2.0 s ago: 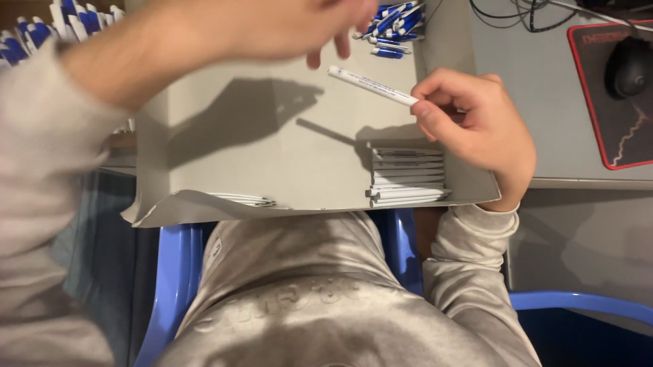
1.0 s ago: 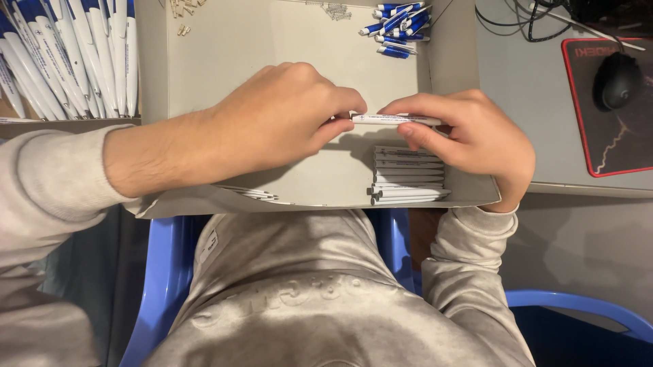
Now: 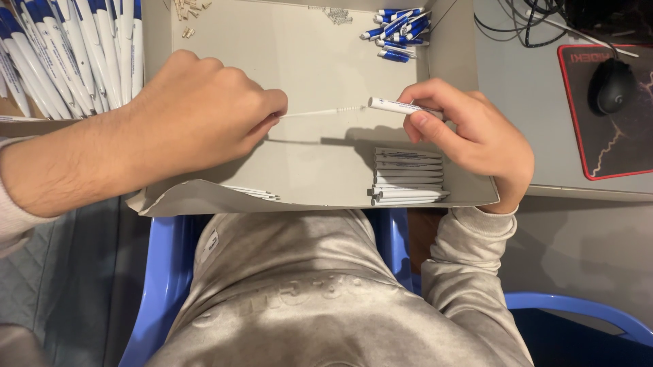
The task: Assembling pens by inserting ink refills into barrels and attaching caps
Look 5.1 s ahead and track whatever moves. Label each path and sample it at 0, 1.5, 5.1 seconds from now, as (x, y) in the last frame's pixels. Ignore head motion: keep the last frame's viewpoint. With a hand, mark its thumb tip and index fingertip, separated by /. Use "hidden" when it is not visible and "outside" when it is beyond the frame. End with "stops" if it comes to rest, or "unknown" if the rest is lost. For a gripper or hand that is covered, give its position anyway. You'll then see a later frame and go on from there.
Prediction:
white pen barrel: (404, 108) (425, 121) (402, 149)
thin white ink refill: (309, 113) (242, 181) hidden
left hand: (268, 109)/(248, 118) (179, 146)/(185, 164) unknown
right hand: (416, 114)/(404, 111) (422, 126)/(416, 118) (396, 144)/(389, 137)

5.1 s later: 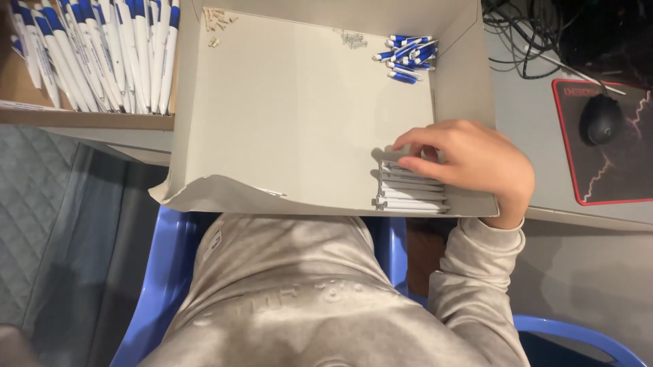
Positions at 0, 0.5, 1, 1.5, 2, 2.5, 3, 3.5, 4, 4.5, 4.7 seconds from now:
white pen barrel: hidden hidden (116, 23) (370, 111) (354, 127) (357, 127) stops
blue pen cap with white clip: hidden hidden hidden (315, 103) (307, 121) (313, 117) (313, 118) stops
right hand: (404, 161)/(398, 153) (407, 159)/(398, 150) (419, 131)/(404, 97) (391, 125)/(382, 118) (390, 135)/(381, 135) (393, 135)/(381, 144) (390, 136)/(382, 136) (389, 140)/(381, 134) (393, 131)/(385, 148) (394, 133)/(402, 152) (397, 133)/(405, 152)

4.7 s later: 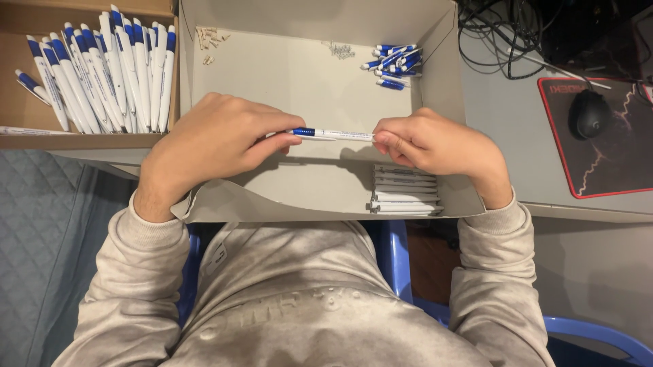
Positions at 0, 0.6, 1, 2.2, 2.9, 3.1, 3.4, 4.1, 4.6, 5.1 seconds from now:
left hand: (296, 139)/(292, 142) (296, 137)/(300, 131) (295, 145)/(304, 125) (295, 132)/(278, 156) (294, 132)/(275, 157) (294, 133)/(277, 157) (294, 133)/(278, 157) (295, 142)/(301, 126) stops
right hand: (384, 137)/(393, 155) (378, 139)/(375, 154) (376, 140)/(395, 162) (395, 138)/(396, 148) (397, 134)/(392, 147) (395, 135)/(393, 147) (391, 140)/(393, 139) (400, 127)/(403, 150) (395, 134)/(394, 141) (400, 126)/(402, 148)

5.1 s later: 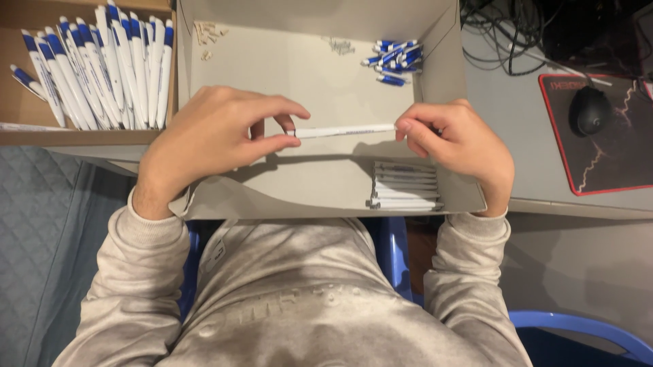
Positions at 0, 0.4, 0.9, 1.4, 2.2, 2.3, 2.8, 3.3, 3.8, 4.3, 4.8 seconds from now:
left hand: (294, 141)/(302, 120) (294, 134)/(296, 125) (293, 125)/(279, 147) (294, 125)/(274, 150) stops
right hand: (401, 121)/(403, 144) (400, 123)/(403, 146) (397, 126)/(397, 141) (398, 128)/(394, 141) (394, 132)/(395, 139) (394, 133)/(397, 137) (394, 132)/(394, 138) (397, 129)/(392, 142) (397, 128)/(392, 140) (397, 129)/(391, 138) (395, 133)/(392, 132)

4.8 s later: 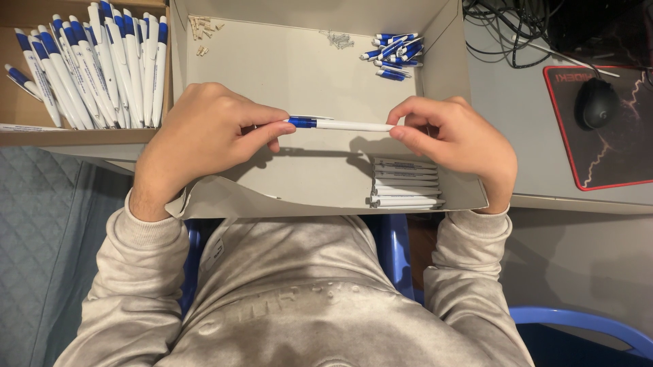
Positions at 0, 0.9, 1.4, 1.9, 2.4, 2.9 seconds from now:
left hand: (289, 123)/(269, 150) (290, 124)/(268, 151) (290, 124)/(264, 151) (290, 122)/(280, 147) (290, 124)/(293, 124) (278, 100)/(272, 134)

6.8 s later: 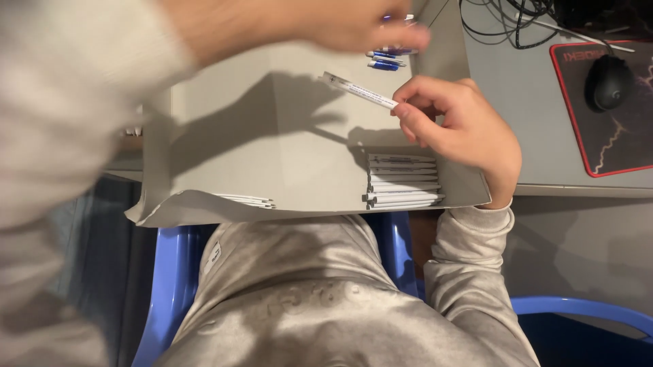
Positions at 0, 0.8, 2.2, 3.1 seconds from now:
white pen barrel: (367, 94) (392, 123) (394, 116) (392, 123)
thin white ink refill: hidden hidden (288, 142) (250, 195)
left hand: (426, 39)/(377, 40) (353, 132)/(349, 128) (226, 136)/(228, 147) (236, 180)/(246, 194)
right hand: (398, 110)/(402, 119) (389, 129)/(373, 123) (397, 118)/(388, 121) (394, 124)/(376, 126)

